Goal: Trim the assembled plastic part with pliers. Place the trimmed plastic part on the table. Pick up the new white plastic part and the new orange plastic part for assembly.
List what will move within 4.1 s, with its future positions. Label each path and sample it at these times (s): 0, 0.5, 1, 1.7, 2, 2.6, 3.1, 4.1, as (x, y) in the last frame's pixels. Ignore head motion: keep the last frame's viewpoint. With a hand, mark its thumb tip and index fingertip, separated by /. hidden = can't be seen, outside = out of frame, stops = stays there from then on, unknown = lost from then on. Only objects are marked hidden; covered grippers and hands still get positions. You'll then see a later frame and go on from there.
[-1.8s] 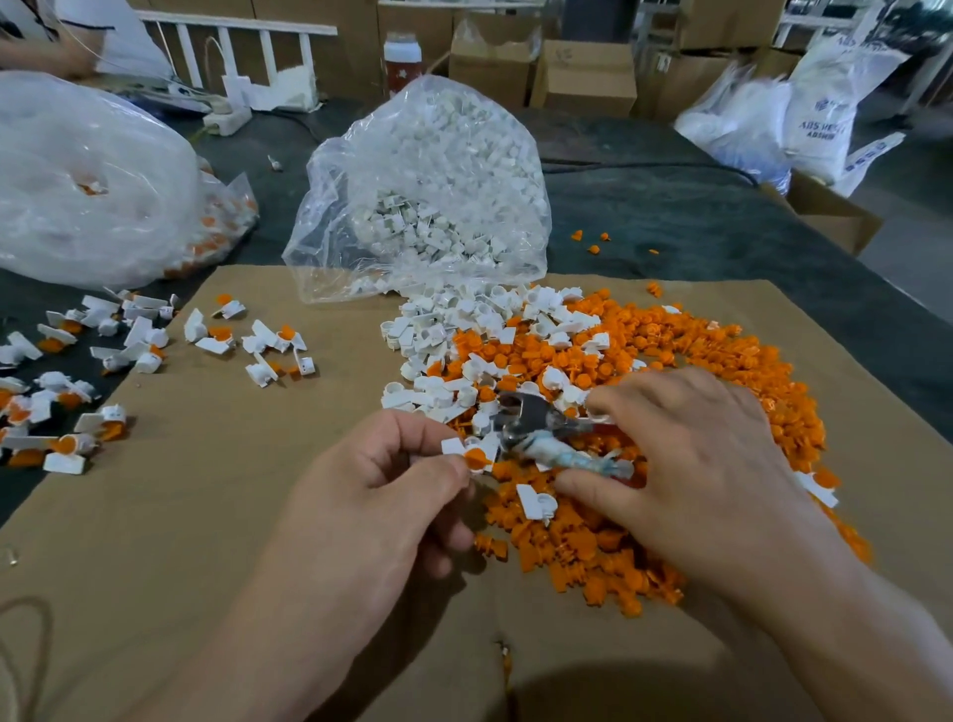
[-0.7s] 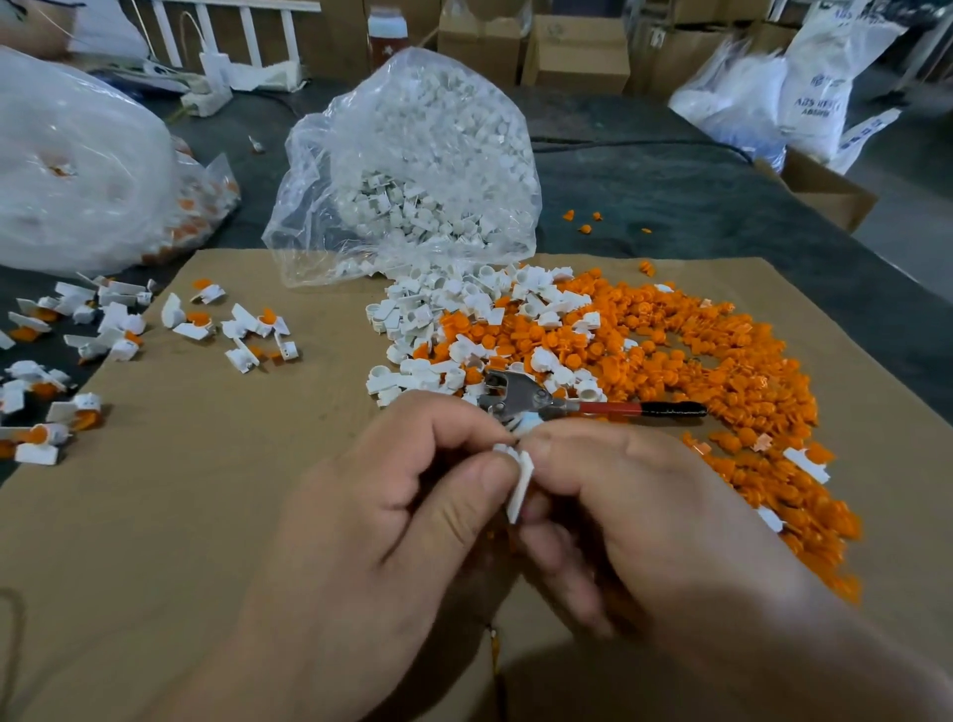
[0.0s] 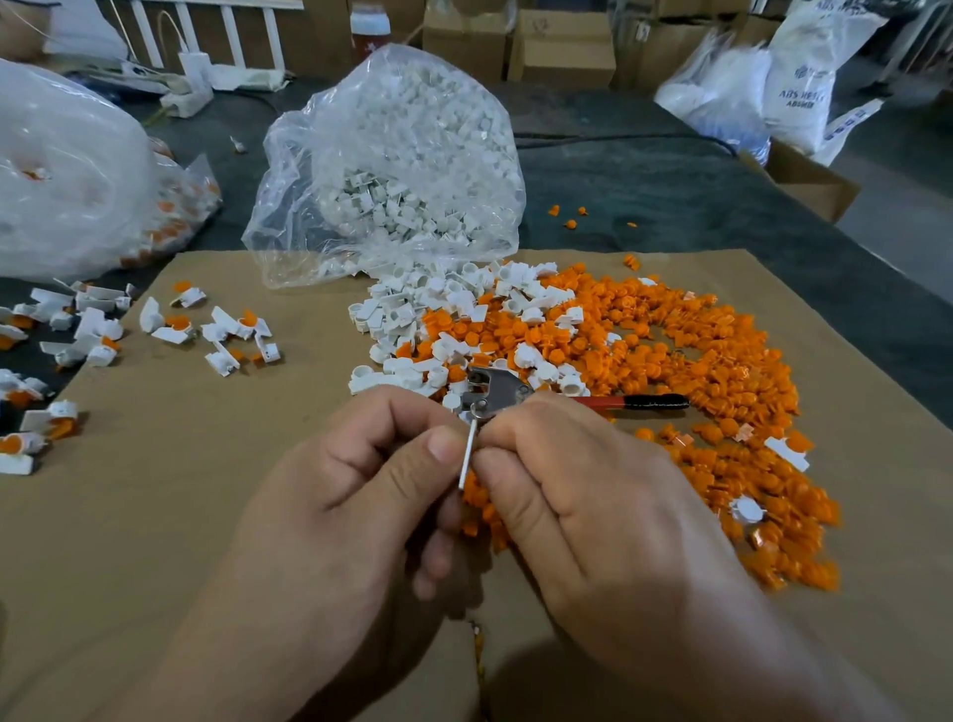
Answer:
assembled white and orange plastic part: (469, 453) (385, 388) (178, 364) stops
white plastic part: hidden hidden hidden (449, 429) (455, 444) (368, 415) (399, 418) (438, 427)
orange plastic part: hidden hidden hidden hidden hidden hidden (454, 530) (479, 431)
left hand: (461, 450)/(461, 460) (368, 389)/(393, 436) (321, 361)/(348, 375) (481, 426)/(447, 479) (474, 468)/(452, 465) (374, 418)/(371, 413) (399, 437)/(408, 436) (447, 456)/(443, 427)
right hand: (464, 460)/(472, 495) (488, 449)/(505, 462) (471, 487)/(476, 432) (468, 455)/(457, 449) (459, 473)/(445, 452) (413, 536)/(419, 475) (487, 590)/(460, 546) (494, 442)/(463, 417)

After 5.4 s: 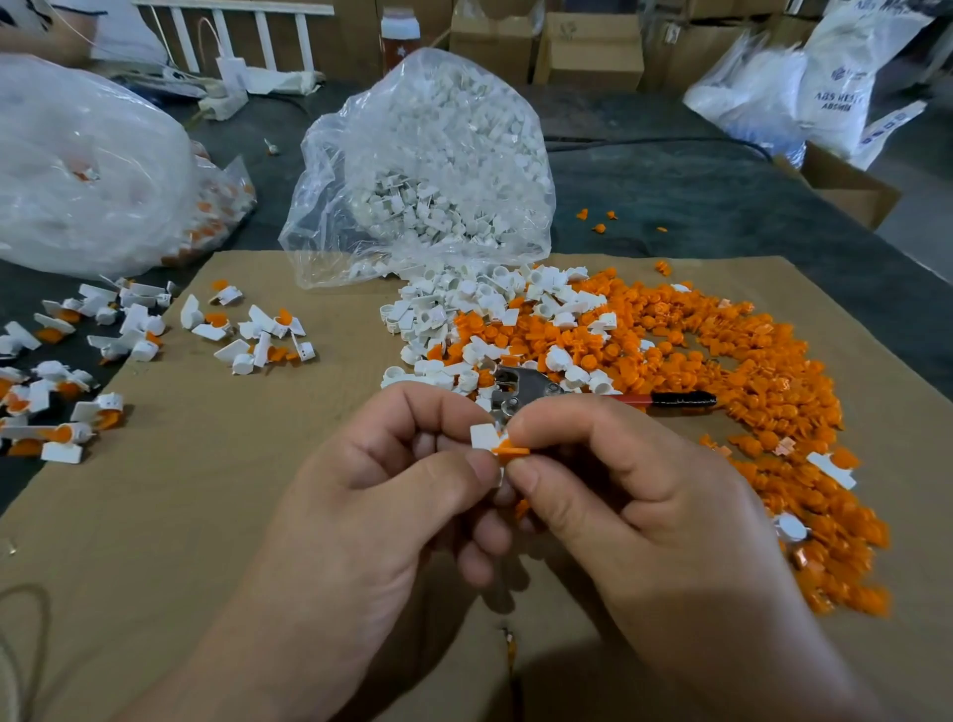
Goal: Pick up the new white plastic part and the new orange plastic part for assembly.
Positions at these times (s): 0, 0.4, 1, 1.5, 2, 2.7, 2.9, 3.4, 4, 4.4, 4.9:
red-handled pliers with taped grip: (543, 390) (543, 390) (543, 390) (543, 390) (543, 390) (543, 390) (543, 390) (543, 390) (582, 416) (580, 427) (583, 413)
white plastic part: (488, 439) (482, 440) (508, 469) (498, 463) (502, 456) (499, 448) (496, 453) (507, 467) (453, 424) (439, 417) (441, 418)
orange plastic part: (509, 448) (505, 453) (529, 487) (514, 477) (519, 468) (520, 460) (515, 461) (528, 485) (475, 433) (459, 426) (461, 427)
left hand: (494, 471)/(503, 443) (521, 486)/(510, 441) (538, 500)/(532, 458) (526, 488)/(517, 441) (527, 491)/(521, 456) (535, 483)/(518, 449) (528, 488)/(520, 447) (535, 509)/(527, 463) (512, 491)/(475, 433) (456, 456)/(456, 422) (457, 458)/(457, 422)
right hand: (514, 471)/(498, 447) (519, 484)/(502, 439) (539, 479)/(528, 451) (525, 485)/(509, 445) (536, 485)/(513, 437) (535, 487)/(520, 440) (524, 486)/(510, 445) (528, 474)/(522, 454) (578, 437)/(565, 370) (618, 475)/(602, 364) (598, 433)/(595, 382)

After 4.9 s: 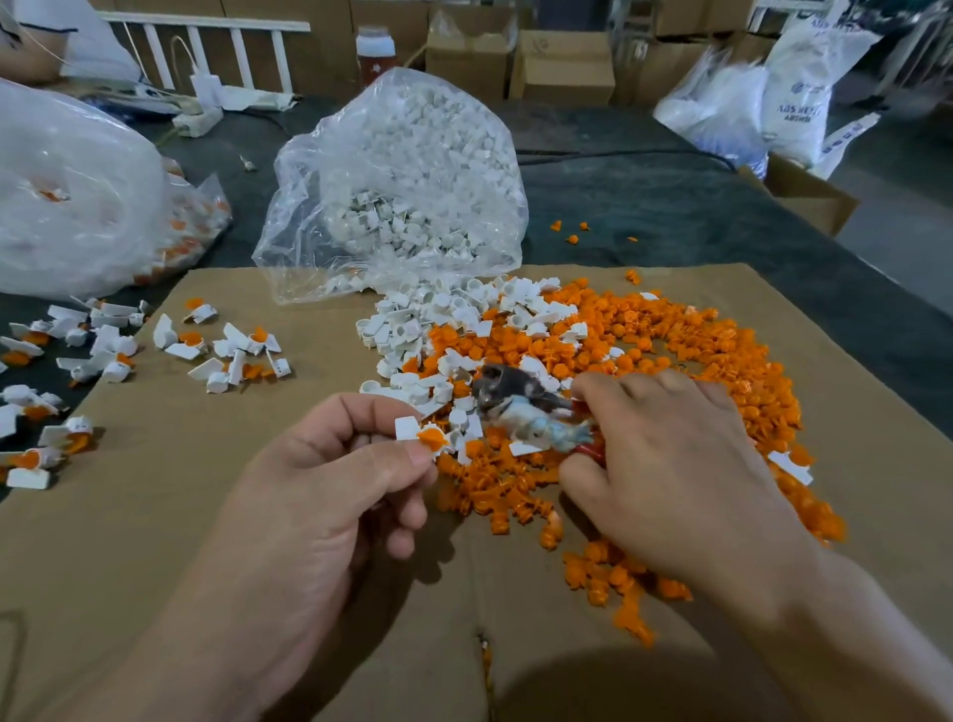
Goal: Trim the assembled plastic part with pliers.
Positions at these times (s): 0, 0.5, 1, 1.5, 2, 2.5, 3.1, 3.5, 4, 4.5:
red-handled pliers with taped grip: (554, 421) (545, 435) (544, 452) (544, 453) (541, 461) (535, 473) (542, 441) (540, 420) stops
white plastic part: (412, 430) (389, 408) (392, 404) (396, 409) (407, 418) (398, 416) (434, 449) (464, 460) (473, 472) (475, 471)
orange plastic part: (432, 439) (411, 419) (416, 414) (418, 421) (426, 432) (415, 432) (449, 459) (482, 466) (487, 477) hidden
left hand: (429, 469)/(428, 434) (416, 456)/(407, 417) (413, 447)/(401, 409) (412, 450)/(402, 417) (411, 443)/(423, 434) (398, 445)/(411, 418) (428, 459)/(444, 445) (467, 463)/(475, 463) (469, 467)/(478, 483) (483, 471)/(472, 471)
right hand: (567, 440)/(566, 390) (547, 483)/(536, 416) (546, 502)/(524, 421) (541, 505)/(515, 428) (545, 506)/(530, 447) (534, 489)/(586, 508) (535, 489)/(567, 409) (494, 469)/(506, 474) (494, 469)/(498, 488) (474, 478)/(469, 501)

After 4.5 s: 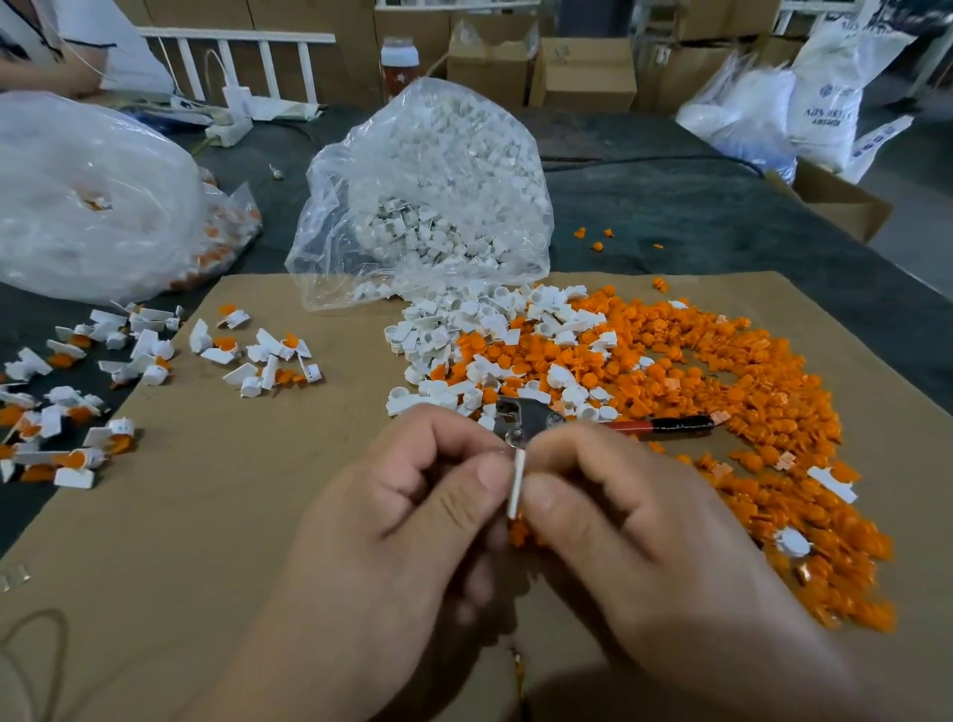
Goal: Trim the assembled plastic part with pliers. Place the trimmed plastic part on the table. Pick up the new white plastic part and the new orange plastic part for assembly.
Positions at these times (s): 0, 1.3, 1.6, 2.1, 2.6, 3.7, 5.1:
white plastic part: (517, 482) (182, 399) (227, 427) stops
orange plastic part: hidden (164, 404) (238, 438) stops
white plastic part: hidden (457, 460) (457, 460) (470, 478) (486, 466) (500, 459) (510, 490)
orange plastic part: hidden hidden hidden hidden (551, 456) (538, 480) (526, 509)
left hand: (526, 483)/(510, 482) (298, 366)/(341, 373) (435, 480)/(468, 414) (471, 502)/(465, 495) (485, 482)/(493, 451) (508, 487)/(496, 426) (533, 547)/(522, 468)
right hand: (511, 488)/(506, 512) (524, 509)/(512, 481) (540, 542)/(546, 536) (488, 517)/(491, 480) (542, 464)/(550, 463) (535, 489)/(544, 508) (526, 494)/(511, 473)

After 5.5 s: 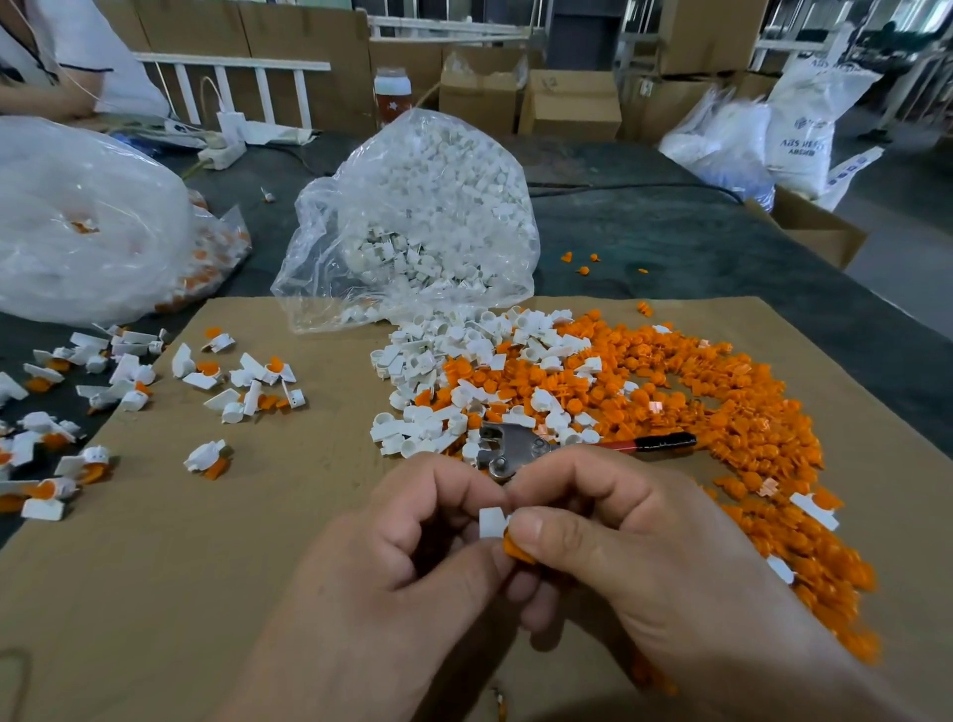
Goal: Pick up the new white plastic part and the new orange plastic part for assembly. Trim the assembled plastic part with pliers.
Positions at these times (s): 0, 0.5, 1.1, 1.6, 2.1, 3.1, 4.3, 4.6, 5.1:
red-handled pliers with taped grip: (548, 447) (548, 447) (568, 473) (583, 423) (596, 394) (542, 485) (545, 504) (549, 489) (564, 456)
white plastic part: (494, 523) (482, 508) (441, 482) (427, 473) (394, 446) (400, 444) (412, 450) (386, 435) (468, 509)
orange plastic part: (515, 545) (504, 522) (460, 492) (446, 481) (416, 452) (425, 451) (433, 463) (409, 442) (487, 518)
left hand: (515, 575)/(510, 507) (506, 563)/(493, 497) (452, 505)/(463, 487) (444, 494)/(451, 469) (438, 500)/(421, 447) (457, 481)/(429, 440) (419, 484)/(427, 445) (388, 456)/(403, 435) (469, 510)/(480, 505)
right hand: (511, 521)/(496, 504) (525, 504)/(508, 463) (591, 514)/(573, 404) (607, 458)/(593, 380) (594, 466)/(572, 383) (577, 537)/(540, 452) (556, 558)/(581, 542) (545, 537)/(560, 485) (547, 493)/(587, 435)

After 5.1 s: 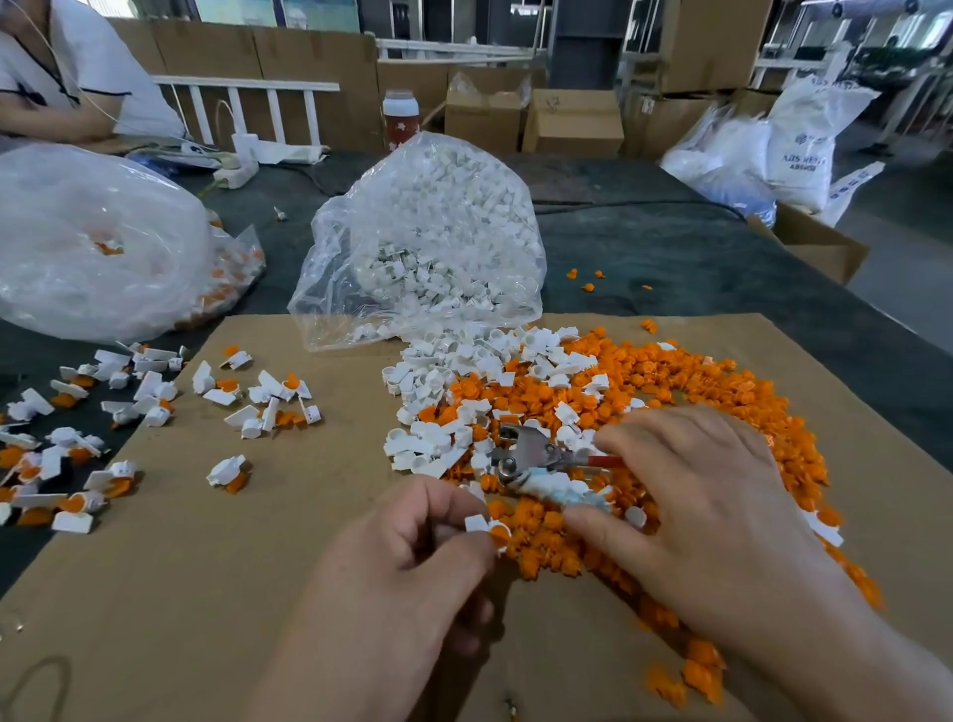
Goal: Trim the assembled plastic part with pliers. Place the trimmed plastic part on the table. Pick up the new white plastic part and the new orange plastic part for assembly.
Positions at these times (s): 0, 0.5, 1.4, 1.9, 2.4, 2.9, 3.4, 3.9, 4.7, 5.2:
white plastic part: (481, 525) (518, 542) (526, 553) (412, 450) (341, 463) (276, 475) stops
orange plastic part: (499, 534) (531, 534) (465, 479) (431, 450) (343, 469) (262, 487) stops
white plastic part: hidden hidden hidden hidden (473, 501) (475, 505) (448, 519) (435, 517) (472, 503) (465, 505)
left hand: (481, 527)/(493, 523) (510, 527)/(513, 508) (514, 546)/(507, 543) (414, 451)/(395, 527) (362, 444)/(379, 466) (443, 557)/(460, 504) (440, 530)/(465, 484) (458, 509)/(474, 461) (475, 516)/(459, 513) (457, 518)/(478, 477)
right hand: (558, 511)/(595, 453) (533, 534)/(540, 548) (526, 526)/(525, 587) (532, 538)/(536, 554) (504, 572)/(503, 489) (461, 577)/(472, 544) (513, 534)/(518, 541) (561, 474)/(540, 520) (623, 442)/(610, 423) (630, 440)/(612, 416)

